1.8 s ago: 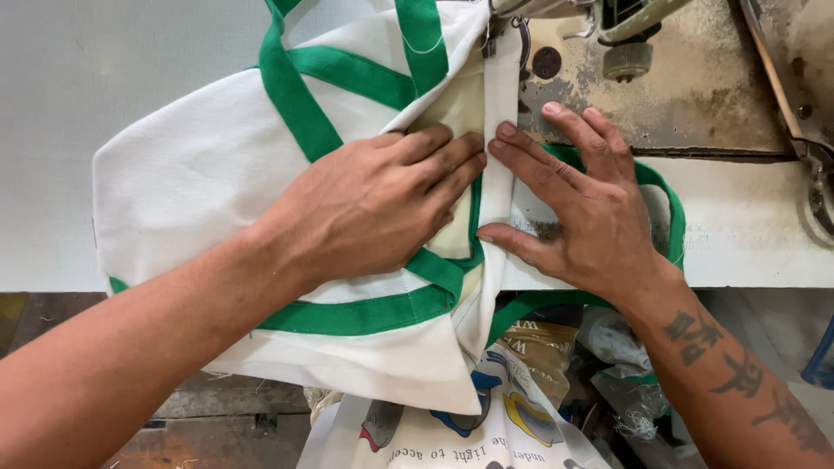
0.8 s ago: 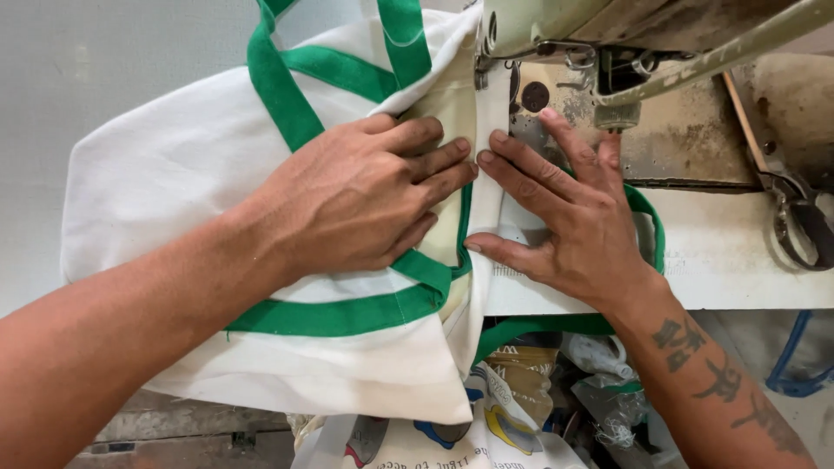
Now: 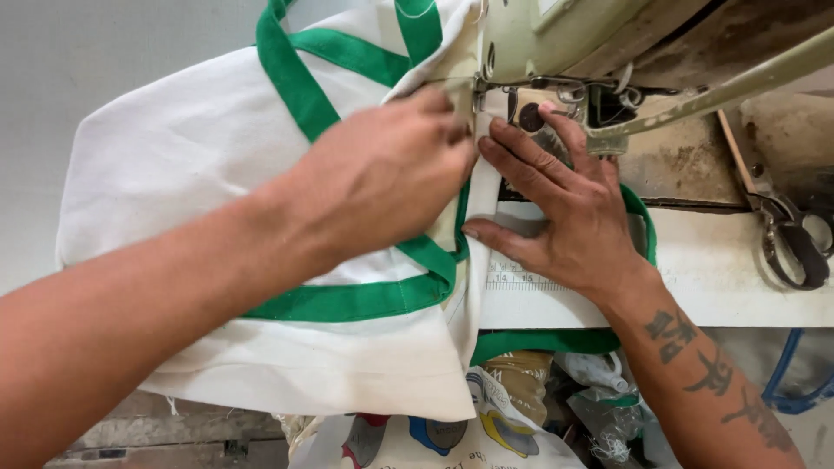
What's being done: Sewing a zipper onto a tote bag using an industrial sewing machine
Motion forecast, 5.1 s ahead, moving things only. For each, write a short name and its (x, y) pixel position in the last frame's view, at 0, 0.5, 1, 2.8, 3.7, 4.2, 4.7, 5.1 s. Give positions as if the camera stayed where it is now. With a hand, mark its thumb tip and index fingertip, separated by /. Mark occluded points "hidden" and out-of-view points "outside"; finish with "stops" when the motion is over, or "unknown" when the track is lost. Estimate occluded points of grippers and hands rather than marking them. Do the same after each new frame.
white tote bag with green straps and zipper: (297, 208) (306, 201) (293, 201) (301, 168) (325, 245) (346, 270) (328, 242) (321, 235)
left hand: (454, 164)/(456, 147) (440, 198)/(468, 156) (448, 178)/(474, 140) (459, 155)/(490, 106) outside/(441, 412) outside/(428, 446) (407, 338)/(439, 254) (426, 319)/(450, 284)
right hand: (472, 229)/(485, 144) (470, 220)/(487, 142) (472, 204)/(482, 136) unknown

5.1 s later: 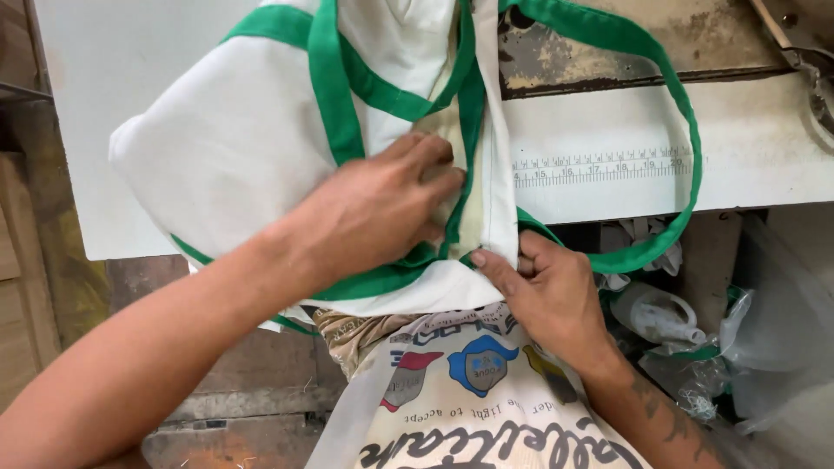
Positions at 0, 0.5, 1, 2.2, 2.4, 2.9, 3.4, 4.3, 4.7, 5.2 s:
white tote bag with green straps and zipper: (328, 150) (336, 144) (338, 152) (329, 148) (330, 151) (325, 141) (324, 151) (336, 169) (287, 179) (333, 153)
left hand: (429, 216)/(447, 180) (445, 207)/(471, 177) (466, 234)/(474, 203) (466, 212)/(479, 142) (467, 211)/(480, 144) (446, 203)/(469, 158) (453, 228)/(474, 175) (266, 367)/(266, 178) (124, 270)/(119, 146) (437, 248)/(474, 221)
right hand: (478, 263)/(506, 280) (499, 256)/(519, 256) (501, 250)/(526, 247) (493, 255)/(537, 291) (498, 254)/(533, 296) (488, 262)/(514, 285) (486, 257)/(520, 280) (507, 262)/(514, 268) (474, 322)/(454, 310) (472, 321)/(467, 304)

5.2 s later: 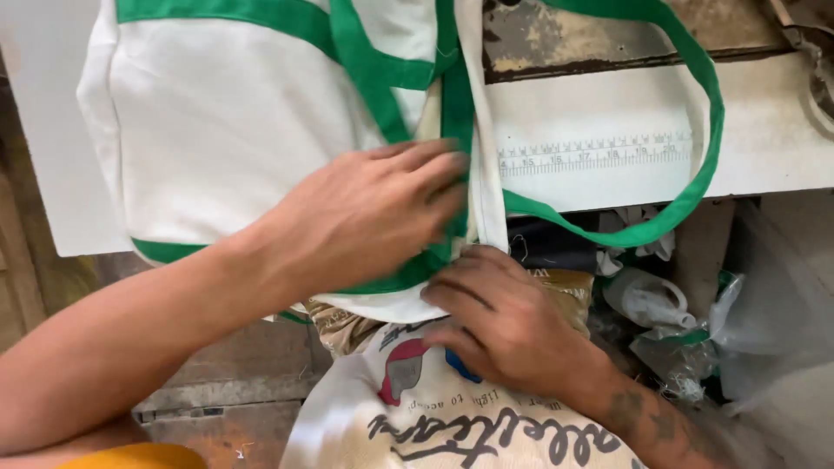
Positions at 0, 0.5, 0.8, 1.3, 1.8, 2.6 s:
left hand: (416, 241)/(454, 213) (418, 221)/(434, 202) (442, 244)/(449, 177) (432, 220)/(454, 133) (425, 216)/(450, 129) (468, 165)/(466, 166)
right hand: (452, 317)/(448, 299) (608, 227)/(576, 207) (472, 260)/(492, 238) (473, 258)/(487, 268) (468, 258)/(509, 252) (466, 249)/(489, 265)

